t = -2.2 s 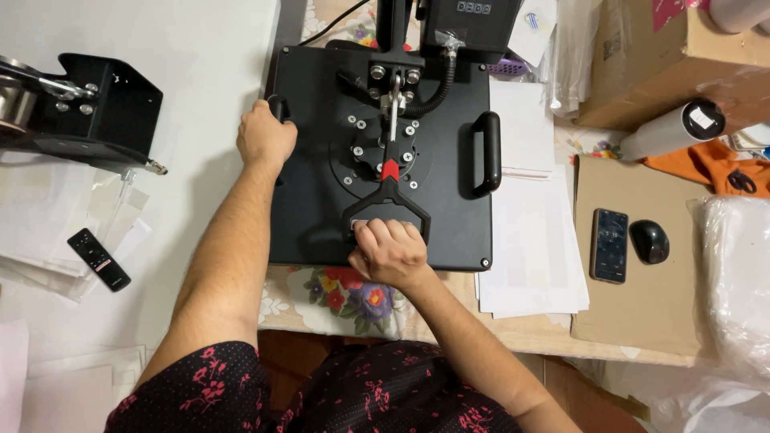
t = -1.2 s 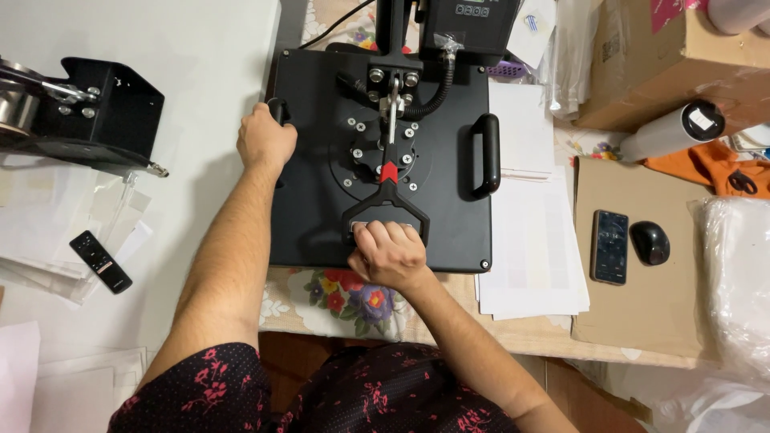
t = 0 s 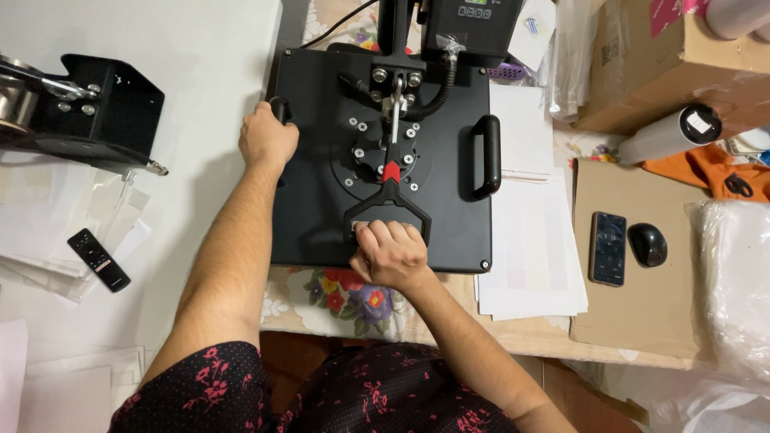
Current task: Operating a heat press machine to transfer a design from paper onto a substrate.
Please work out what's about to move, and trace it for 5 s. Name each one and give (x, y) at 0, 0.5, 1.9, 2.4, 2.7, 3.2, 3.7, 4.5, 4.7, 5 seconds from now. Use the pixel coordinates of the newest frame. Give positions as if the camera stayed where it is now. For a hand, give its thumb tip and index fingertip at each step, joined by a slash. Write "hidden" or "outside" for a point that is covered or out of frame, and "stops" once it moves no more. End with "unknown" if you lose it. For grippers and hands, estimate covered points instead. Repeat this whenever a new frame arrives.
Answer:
left hand: (283, 126)/(273, 121) (284, 126)/(273, 121) (267, 124)/(247, 117) (280, 124)/(264, 117) (283, 127)/(273, 122) stops
right hand: (363, 246)/(363, 230) (363, 247)/(363, 230) (362, 246)/(365, 230) (347, 244)/(363, 227) stops

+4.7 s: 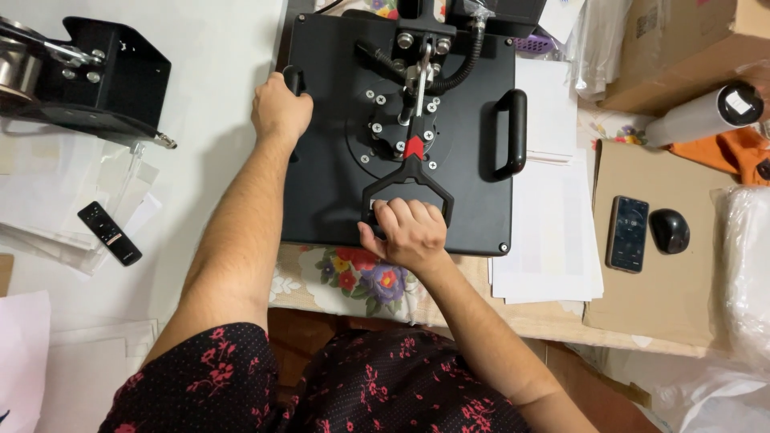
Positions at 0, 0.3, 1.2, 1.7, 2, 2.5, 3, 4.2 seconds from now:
right hand: (362, 221)/(381, 208) (363, 221)/(382, 208) (365, 224)/(380, 209) (366, 224)/(380, 208) (370, 226)/(380, 209) (381, 229)/(381, 209) (384, 231)/(382, 199) (366, 225)/(379, 207)

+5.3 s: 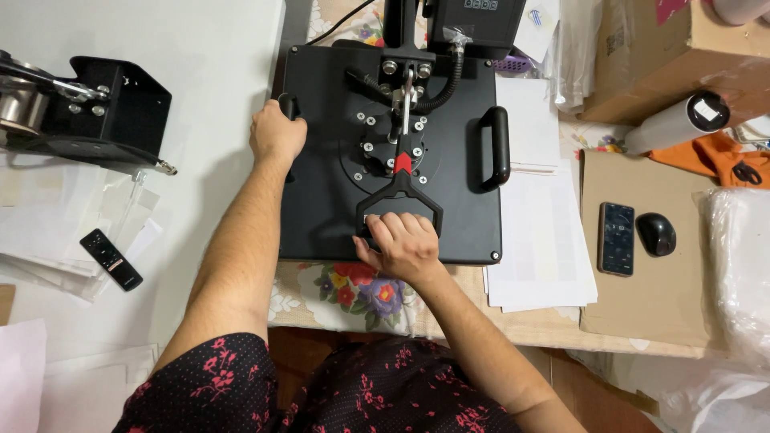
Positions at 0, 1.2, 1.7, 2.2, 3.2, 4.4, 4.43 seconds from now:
black heat press upper platen: (390, 153) (392, 154) (390, 150) (390, 152) (394, 148) (340, 142) (332, 137)
black and red press lever handle: (402, 189) (404, 187) (415, 191) (418, 191) outside outside outside
left hand: (293, 121)/(284, 118) (294, 120)/(284, 114) (295, 120)/(284, 114) (295, 119)/(285, 113) (288, 108)/(279, 106) (224, 308)/(217, 305) (223, 306)/(216, 303)
right hand: (359, 236)/(371, 221) (360, 243)/(385, 231) (366, 255)/(391, 243) (370, 258)/(399, 251) outside (402, 231)/(402, 197) (385, 231)/(387, 196)

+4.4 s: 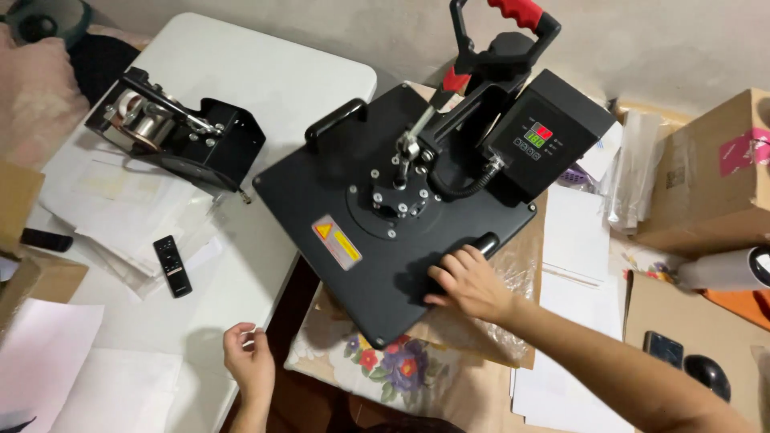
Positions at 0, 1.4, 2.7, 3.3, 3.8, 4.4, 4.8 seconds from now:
black heat press upper platen: (395, 204) (360, 153) stops
brown teflon sheet: (481, 313) (435, 240) (430, 291) outside (401, 358) (386, 353) (386, 353)
white paper sheet: hidden hidden (452, 229) (452, 229) (452, 229) (405, 238) (363, 238)
left hand: (256, 332)/(252, 328) (344, 203)/(340, 203) (311, 268)/(309, 265) (257, 414)/(258, 409) (319, 289)/(319, 286) (311, 257)/(318, 264) (312, 270)/(313, 273)
right hand: (425, 301)/(434, 269) (533, 257)/(538, 254) (558, 328)/(556, 330) outside (549, 337)/(546, 333) (504, 206)/(476, 217) (458, 202)/(431, 215)

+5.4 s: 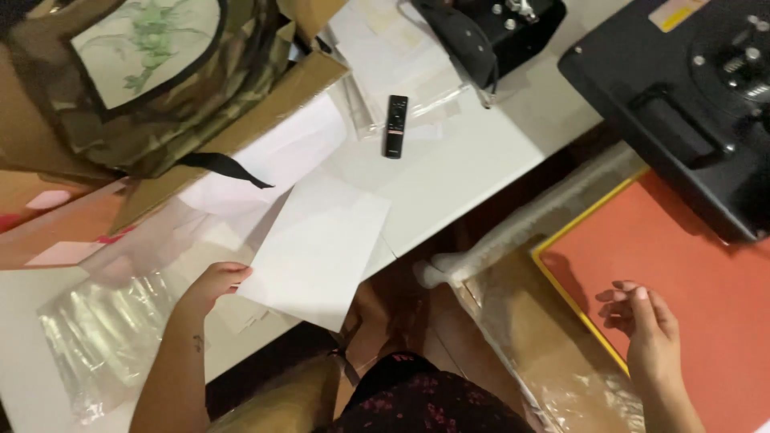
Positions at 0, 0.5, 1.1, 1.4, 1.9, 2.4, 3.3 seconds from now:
white paper sheet: (319, 250) (289, 218) hidden hidden hidden hidden hidden
white transfer paper with faint print: outside outside outside outside outside outside (689, 266)
left hand: (253, 267)/(250, 269) (237, 250)/(225, 241) outside outside outside outside (611, 295)/(618, 297)
right hand: (639, 289)/(616, 287) (539, 334)/(533, 330) outside outside outside outside (741, 333)/outside

